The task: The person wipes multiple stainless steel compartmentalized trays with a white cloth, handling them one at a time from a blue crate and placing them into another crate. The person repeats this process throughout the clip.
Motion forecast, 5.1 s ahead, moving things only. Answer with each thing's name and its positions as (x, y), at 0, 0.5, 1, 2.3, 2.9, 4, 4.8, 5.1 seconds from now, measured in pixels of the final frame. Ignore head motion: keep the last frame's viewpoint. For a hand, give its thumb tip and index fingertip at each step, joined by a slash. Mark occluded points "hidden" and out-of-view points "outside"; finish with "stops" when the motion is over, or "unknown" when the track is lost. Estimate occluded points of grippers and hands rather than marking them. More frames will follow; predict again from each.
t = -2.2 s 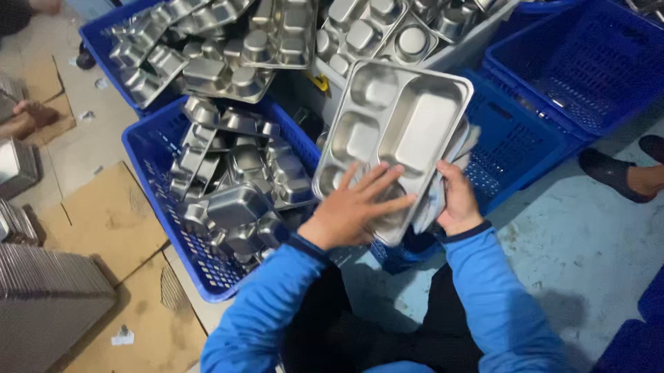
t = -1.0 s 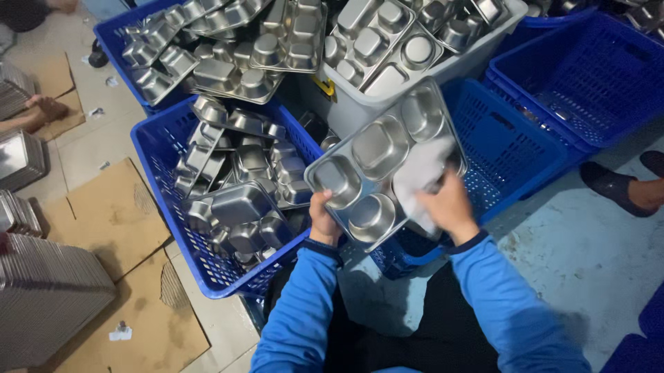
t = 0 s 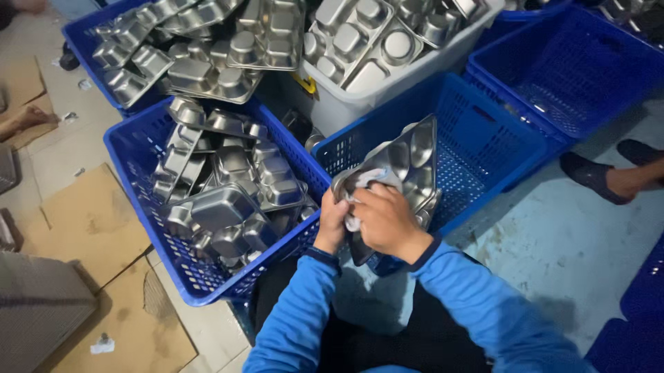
white cloth: (368, 189) (387, 199) (454, 209) (382, 180) (404, 183) (375, 210) (394, 178) (394, 171)
steel compartment tray: (394, 176) (363, 150) (417, 154) (421, 196) stops
left hand: (343, 199)/(351, 171) (299, 171)/(316, 158) (362, 189)/(356, 170) (374, 178)/(376, 168) (398, 208)/(425, 187) (365, 175)/(371, 157) (318, 163)/(313, 149) (323, 165)/(321, 151)
right hand: (361, 222)/(353, 214) (422, 186)/(418, 189) (461, 191)/(459, 189) (397, 189)/(403, 181) (445, 176)/(411, 174) (396, 214)/(384, 203) (471, 159)/(472, 151) (475, 152)/(479, 147)

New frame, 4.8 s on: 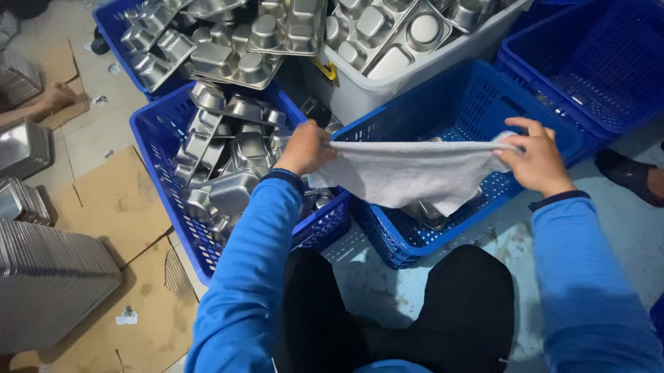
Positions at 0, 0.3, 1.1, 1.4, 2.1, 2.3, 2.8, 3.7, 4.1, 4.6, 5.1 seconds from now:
white cloth: (413, 172) (413, 164) (406, 171) (408, 163) (410, 176) (414, 163) (438, 157) (411, 163) (408, 186) (382, 178) (307, 147)
steel compartment tray: (441, 205) (441, 205) (441, 205) (441, 205) (441, 205) (441, 205) (441, 205) (441, 205) (397, 140) (426, 178) (426, 178)
left hand: (334, 155)/(329, 140) (339, 156)/(338, 142) (352, 156)/(352, 142) (347, 150)/(354, 126) (339, 153)/(342, 146) (344, 139)/(340, 133) (417, 162)/(411, 147) (396, 169)/(390, 153) (391, 158)/(385, 145) (345, 126)/(357, 114) (328, 156)/(330, 136)
right hand: (496, 154)/(498, 145) (501, 146)/(506, 141) (501, 151)/(491, 140) (507, 141)/(506, 135) (485, 164)/(481, 154) (484, 141)/(484, 149) (460, 144)/(470, 118) (403, 177)/(411, 168) (398, 167)/(395, 165) (390, 169)/(394, 159) (330, 127)/(310, 133)

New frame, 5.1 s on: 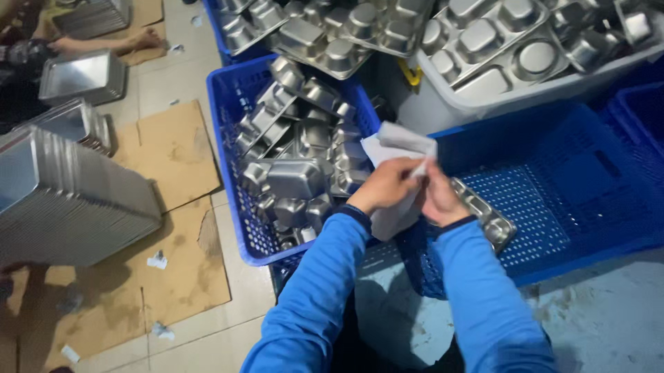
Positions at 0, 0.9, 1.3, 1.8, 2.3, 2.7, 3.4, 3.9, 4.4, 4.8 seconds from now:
white cloth: (398, 166) (477, 191) (482, 219) (553, 207) (558, 219) (567, 197) (550, 293) (577, 263) (521, 262) (493, 253)
steel compartment tray: (293, 190) (422, 88) (459, 106) (522, 115) (493, 128) (470, 219) (505, 213) (546, 216) (501, 221) (490, 216)
left hand: (416, 182)/(426, 162) (312, 71)/(326, 68) (347, 145)/(369, 132) (411, 176)/(439, 155) (446, 201)/(457, 195) (376, 163)/(408, 157) (426, 191)/(441, 152) (490, 208)/(491, 162) (446, 209)/(450, 171) (435, 208)/(434, 175)
right hand: (433, 155)/(405, 152) (520, 181)/(497, 155) (537, 191)/(535, 171) (540, 204)/(548, 188) (559, 213)/(554, 194) (566, 248)/(582, 223) (596, 265)/(598, 248) (520, 271)/(540, 251) (517, 252)/(528, 240) (489, 260)/(508, 251)

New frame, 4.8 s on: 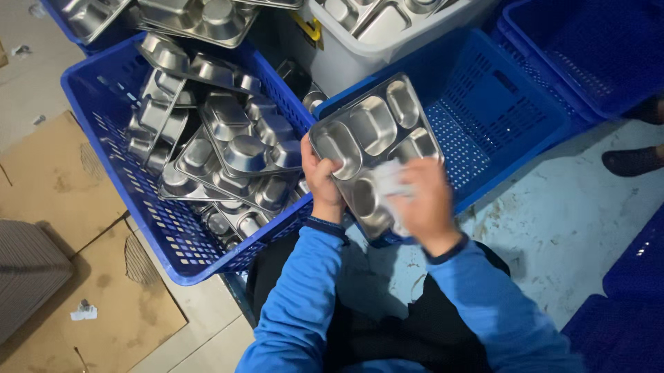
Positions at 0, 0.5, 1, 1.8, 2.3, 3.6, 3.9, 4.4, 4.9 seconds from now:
white cloth: (392, 186) (390, 196) (376, 219) (444, 199) (447, 197) (336, 164) (335, 158) (331, 179) (369, 183)
steel compartment tray: (378, 153) (362, 171) (373, 148) (388, 165) (430, 133) (409, 177) stops
left hand: (333, 162)/(323, 129) (325, 160)/(321, 147) (335, 170)/(333, 141) (310, 137)/(330, 128) (366, 151)/(351, 135) (309, 129)/(327, 133) (304, 118)/(322, 118) (305, 137)/(316, 138) (319, 156)/(333, 171)
right hand: (391, 194)/(402, 180) (397, 253)/(366, 226) (387, 228)/(376, 210) (442, 183)/(454, 158) (462, 174)/(467, 169) (366, 181)/(347, 141) (367, 191)/(362, 124) (378, 180)/(360, 150) (394, 135)/(377, 116)

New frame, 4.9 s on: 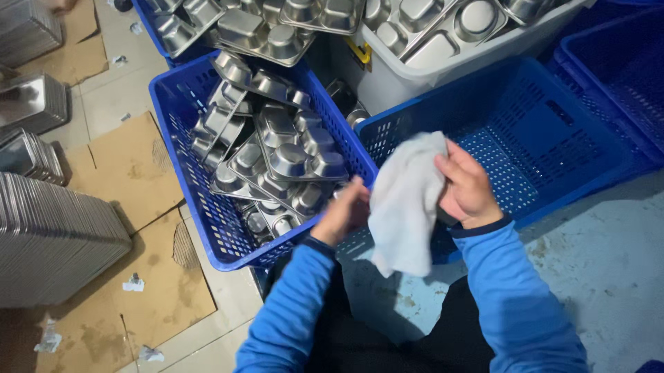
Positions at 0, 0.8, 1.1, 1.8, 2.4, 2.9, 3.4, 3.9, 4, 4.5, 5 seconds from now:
white cloth: (407, 202) (408, 168) (405, 169) (406, 159) (411, 163) (454, 160) (574, 5) hidden hidden hidden hidden
steel compartment tray: (299, 143) (299, 143) (299, 143) (299, 143) (300, 115) (428, 99) (487, 17) hidden hidden hidden hidden
left hand: (361, 172)/(373, 188) (371, 154)/(363, 147) (370, 152)/(369, 139) (436, 193)/(433, 171) (303, 143)/(312, 145) (439, 209)/(436, 123) (439, 171)/(454, 70) unknown
right hand: (437, 158)/(422, 139) (445, 148)/(466, 117) (432, 170)/(454, 123) (437, 152)/(416, 152) (454, 144)/(415, 133) (444, 162)/(442, 140) (517, 46)/(548, 3) unknown

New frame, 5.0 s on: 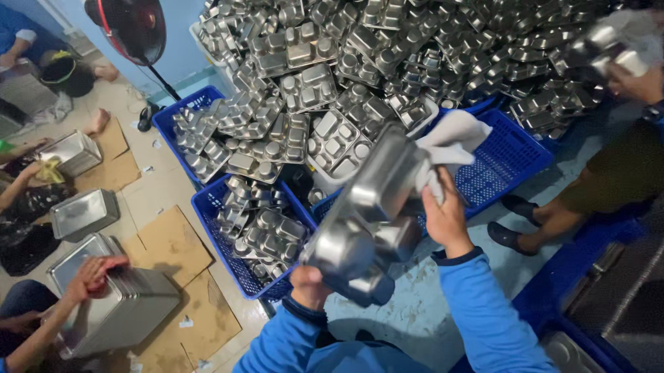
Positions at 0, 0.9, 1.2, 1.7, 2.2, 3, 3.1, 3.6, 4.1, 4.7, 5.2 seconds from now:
white cloth: (448, 147) (341, 170) (328, 203) (350, 247) (289, 182) (375, 166) (355, 188) (335, 209) (367, 197) (304, 182) (304, 255)
steel compartment tray: (368, 218) (277, 153) (325, 138) (306, 163) (303, 156) (303, 133) (303, 140) (286, 143) (291, 173) (308, 159) (306, 188)
left hand: (312, 273)/(338, 229) (284, 252)/(308, 186) (265, 196)/(246, 153) (267, 168)/(282, 166) (276, 151)/(290, 151) (251, 163)/(282, 152) (247, 167)/(282, 151) (241, 165)/(281, 148) (255, 188)/(287, 172) (287, 182)/(312, 168) (277, 178)/(302, 177)
right hand: (425, 191)/(429, 165) (330, 169)/(326, 157) (343, 183)/(349, 176) (347, 217)/(371, 204) (290, 206)/(290, 173) (367, 188)/(380, 171) (349, 198)/(354, 180) (350, 209)/(366, 194) (364, 197)/(375, 175) (300, 206)/(302, 179) (338, 249)/(324, 234)

